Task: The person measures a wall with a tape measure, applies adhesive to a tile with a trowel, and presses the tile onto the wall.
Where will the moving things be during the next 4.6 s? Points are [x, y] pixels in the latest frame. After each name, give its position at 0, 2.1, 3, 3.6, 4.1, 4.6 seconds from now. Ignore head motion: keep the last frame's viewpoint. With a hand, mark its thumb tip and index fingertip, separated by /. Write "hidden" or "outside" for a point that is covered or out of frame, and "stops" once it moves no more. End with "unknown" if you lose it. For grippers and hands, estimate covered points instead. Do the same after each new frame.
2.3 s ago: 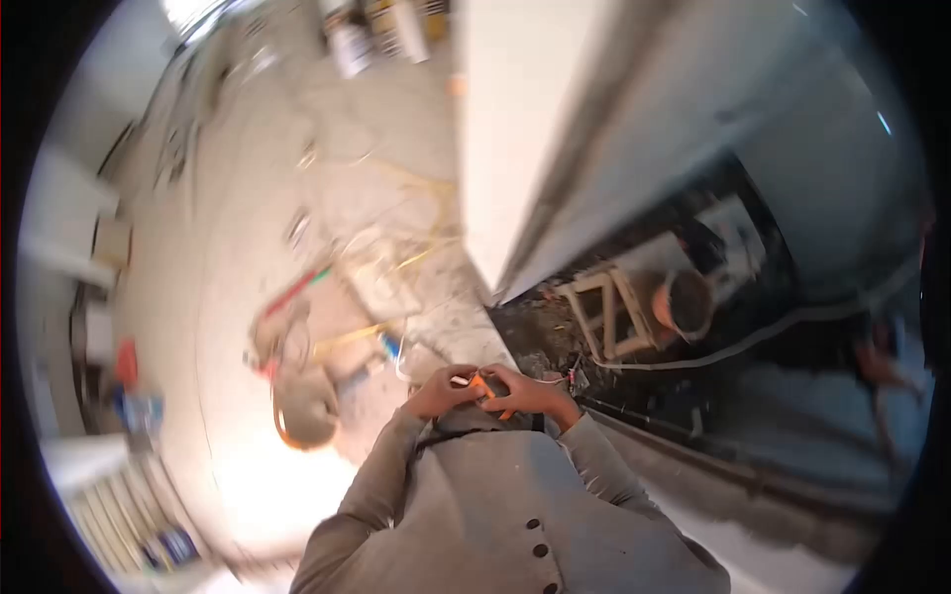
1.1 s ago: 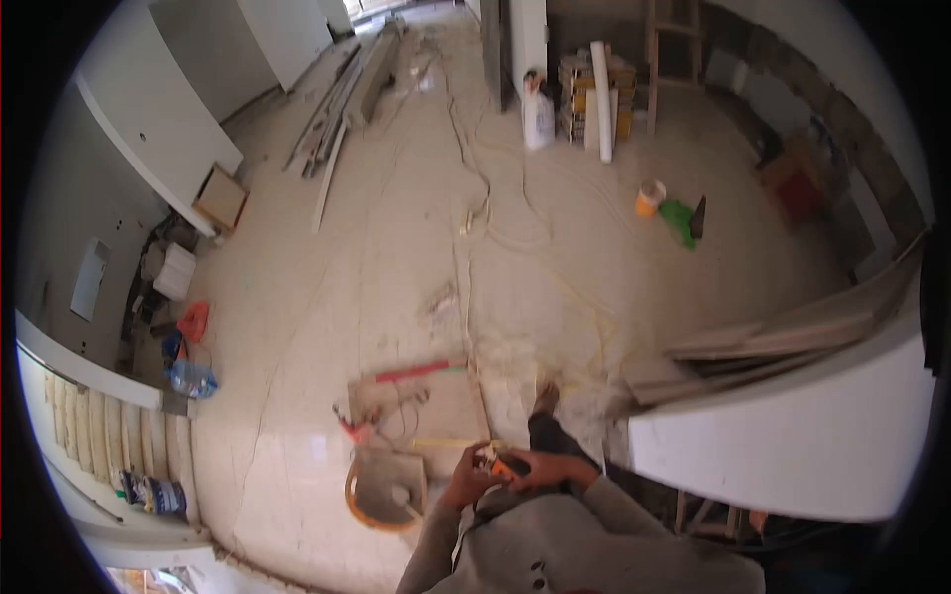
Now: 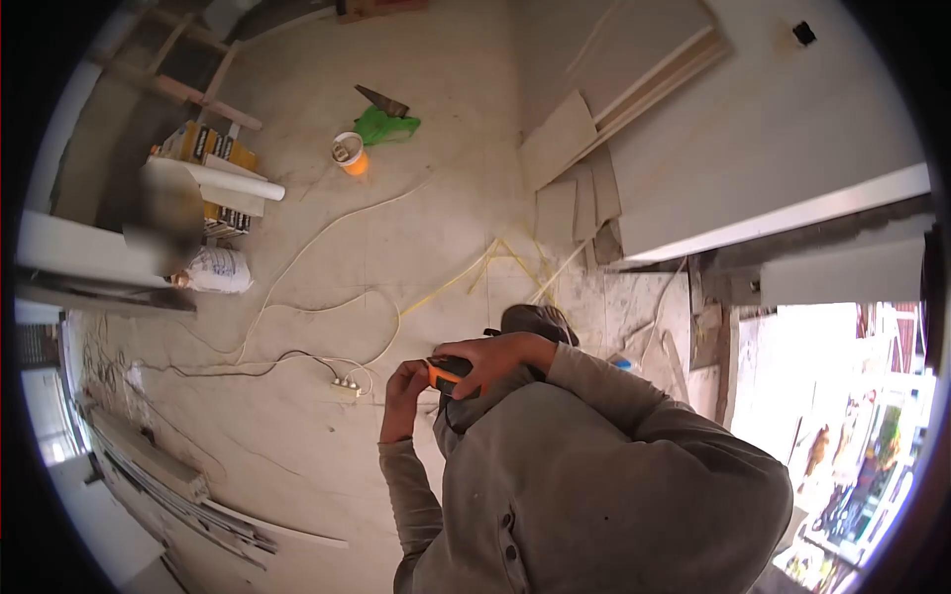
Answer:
orange and black tape measure: [450, 374] [457, 117] [524, 72] [545, 86] [523, 88] [522, 90]
beige ceramic tile: [557, 138] [557, 138] [557, 138] [547, 137] [533, 136] [534, 133]
left hand: [422, 370]/[429, 369] [447, 100]/[461, 106] [535, 72]/[533, 77] [560, 83]/[556, 87] [540, 85]/[536, 93] [535, 83]/[532, 89]
right hand: [456, 397]/[434, 362] [575, 205]/[574, 208] [600, 134]/[593, 142] [584, 141]/[580, 143] [555, 140]/[552, 146] [555, 138]/[551, 142]

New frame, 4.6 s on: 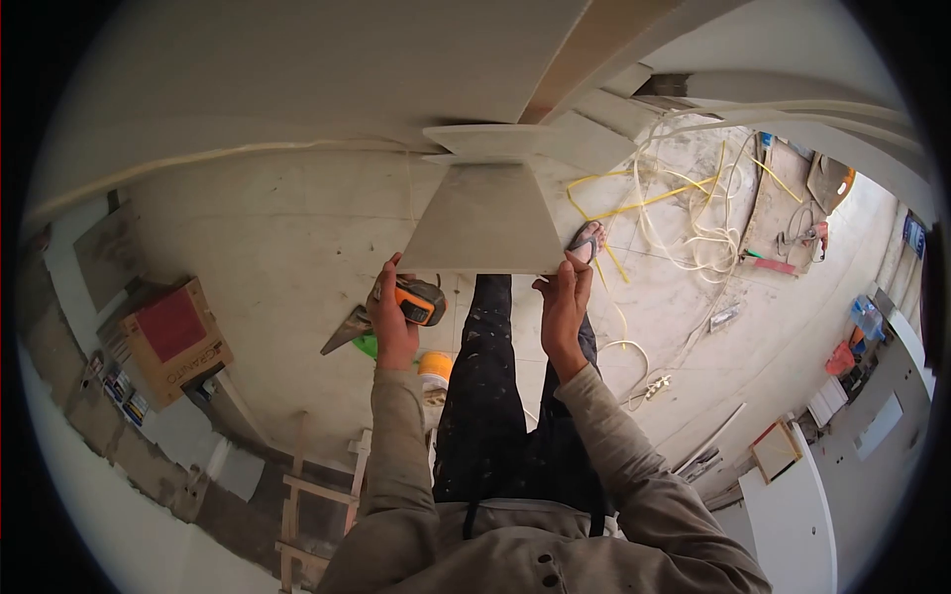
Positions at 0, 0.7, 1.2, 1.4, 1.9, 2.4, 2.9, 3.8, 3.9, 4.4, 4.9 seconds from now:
orange and black tape measure: [418, 301] [416, 284] [414, 243] [415, 240] [415, 224] [410, 214] [439, 352] [778, 241] [802, 231] [875, 198] [878, 188]
beige ceramic tile: [484, 221] [483, 200] [479, 173] [479, 171] [478, 154] [472, 147] [536, 161] stops
left hand: [388, 267]/[397, 255] [396, 246]/[394, 234] [400, 200]/[384, 188] [401, 196]/[384, 184] [404, 179]/[384, 164] [406, 170]/[383, 150] [463, 316]/[458, 312] [725, 334]/[709, 319] [765, 288]/[755, 275] [882, 191]/[875, 185] [811, 304]/[801, 301]
right hand: [570, 263]/[563, 255] [565, 229]/[567, 230] [580, 183]/[570, 186] [586, 179]/[570, 182] [592, 167]/[572, 157] [585, 170]/[584, 154] [620, 329]/[621, 314] [792, 313]/[785, 304] [836, 296]/[830, 286] [847, 279]/[844, 273] [889, 223]/[886, 218]

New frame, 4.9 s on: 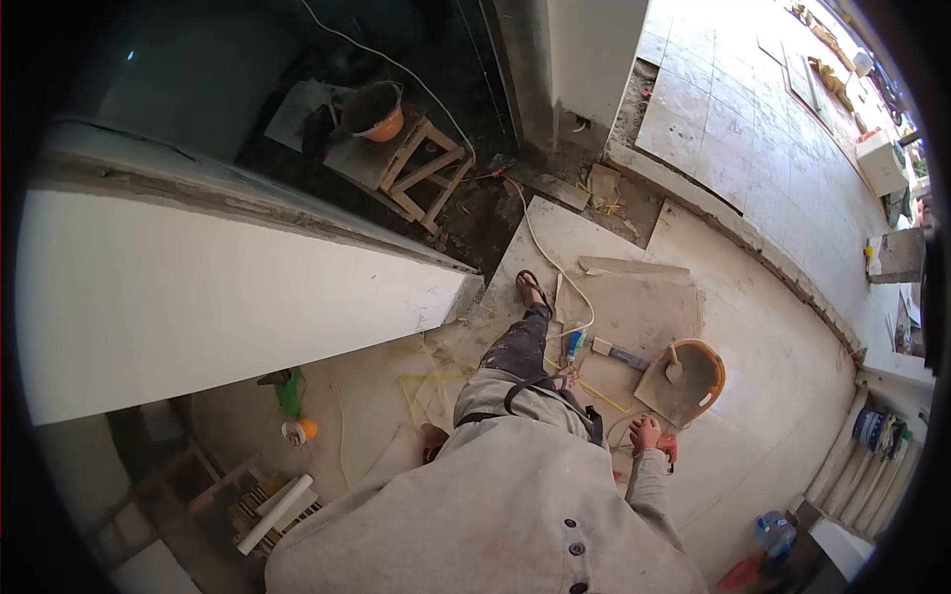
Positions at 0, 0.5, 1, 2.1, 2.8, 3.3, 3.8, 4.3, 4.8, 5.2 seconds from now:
orange and black tape measure: [455, 354] [454, 345] hidden [636, 247] [623, 275] [527, 406] [532, 415] [537, 425] [480, 485] [411, 515]
left hand: [444, 447]/[447, 447] [467, 329]/[468, 326] [497, 343]/[492, 341] [604, 251]/[606, 258] [606, 282]/[607, 287] [535, 395]/[525, 413] [527, 402]/[521, 422] [535, 415]/[532, 418] [488, 472]/[485, 473] [417, 508]/[416, 503]
right hand: [644, 417]/[643, 413] [607, 276]/[603, 276] [650, 265]/[649, 265] [512, 161]/[518, 160] [498, 218]/[496, 222] [479, 373]/[474, 367] [525, 427]/[524, 429] [526, 443]/[511, 436] [457, 490]/[451, 486] [396, 515]/[400, 510]

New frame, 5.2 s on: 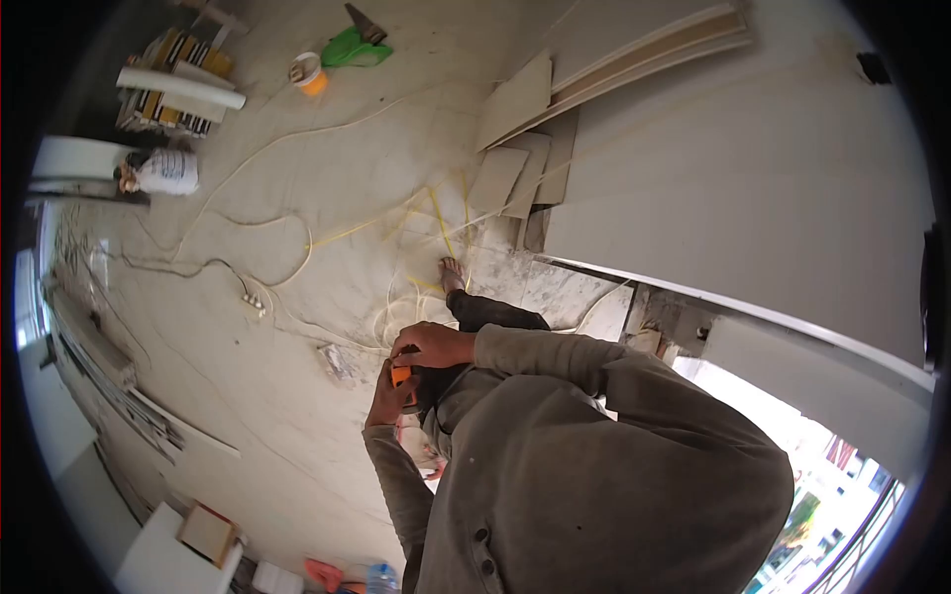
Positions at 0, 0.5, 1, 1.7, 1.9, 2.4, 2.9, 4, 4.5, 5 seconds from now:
orange and black tape measure: [401, 374] [396, 358] [380, 399] [455, 403] [509, 375] [633, 359] [574, 354] [338, 369] [274, 243] [299, 121]
left hand: [416, 376]/[410, 363] [408, 366]/[401, 346] [390, 408]/[389, 390] [457, 409]/[457, 394] [512, 382]/[508, 367] [641, 371]/[620, 348] [584, 361]/[560, 344] [352, 374]/[353, 372] [280, 248]/[282, 246] [309, 128]/[308, 135]
right hand: [400, 364]/[398, 356] [400, 349]/[400, 342] [393, 392]/[391, 387] [479, 402]/[474, 396] [534, 373]/[527, 367] [649, 360]/[644, 349] [591, 359]/[588, 346] [335, 374]/[345, 351] [271, 244]/[292, 223] [307, 109]/[328, 110]

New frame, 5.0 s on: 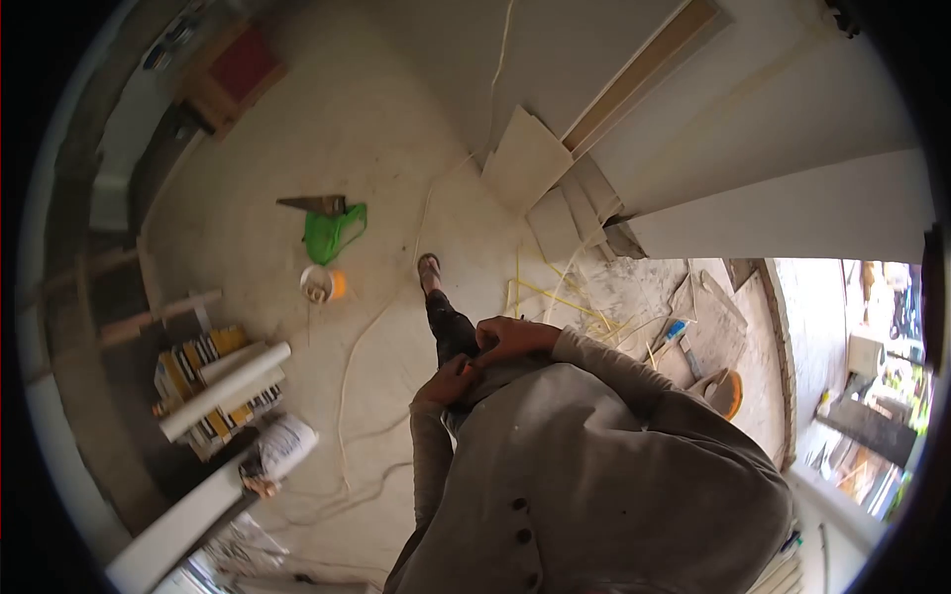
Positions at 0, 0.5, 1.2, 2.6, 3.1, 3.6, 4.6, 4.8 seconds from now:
orange and black tape measure: [467, 371] [365, 282] [354, 243] [345, 247] [389, 201] [425, 189] [430, 473] [464, 496]
beige ceramic tile: [525, 159] [525, 159] [525, 159] [538, 142] [542, 141] [542, 141] hidden hidden
left hand: [477, 367]/[472, 367] [380, 275]/[385, 284] [374, 224]/[372, 242] [371, 232]/[366, 247] [398, 212]/[394, 203] [424, 206]/[424, 195] [426, 463]/[430, 468] [453, 490]/[458, 492]
right hand: [479, 365]/[484, 344] [377, 259]/[382, 259] [519, 167]/[519, 165] [565, 153]/[571, 170] [445, 169]/[439, 172] [439, 178]/[441, 181] [122, 562]/[135, 557] unknown

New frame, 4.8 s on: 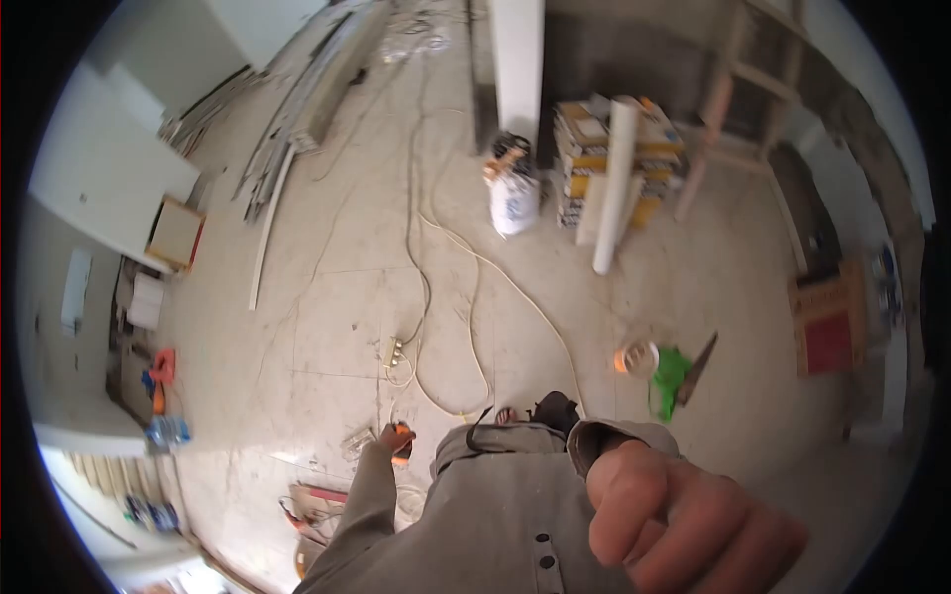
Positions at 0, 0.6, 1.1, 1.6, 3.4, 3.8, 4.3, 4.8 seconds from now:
orange and black tape measure: [403, 441] [436, 400] [393, 318] [261, 225] [148, 262] [145, 247] [155, 243] [154, 247]
left hand: [414, 435]/[408, 436] [436, 386]/[440, 395] [391, 307]/[395, 316] [264, 215]/[261, 232] [144, 268]/[145, 266] [141, 247]/[145, 249] [153, 243]/[154, 243] [151, 247]/[152, 249]
right hand: outside outside [236, 27]/[243, 31] [197, 99]/[201, 95] [180, 213]/[182, 214] [156, 217]/[159, 218] [162, 215]/[165, 209] [166, 210]/[169, 203]

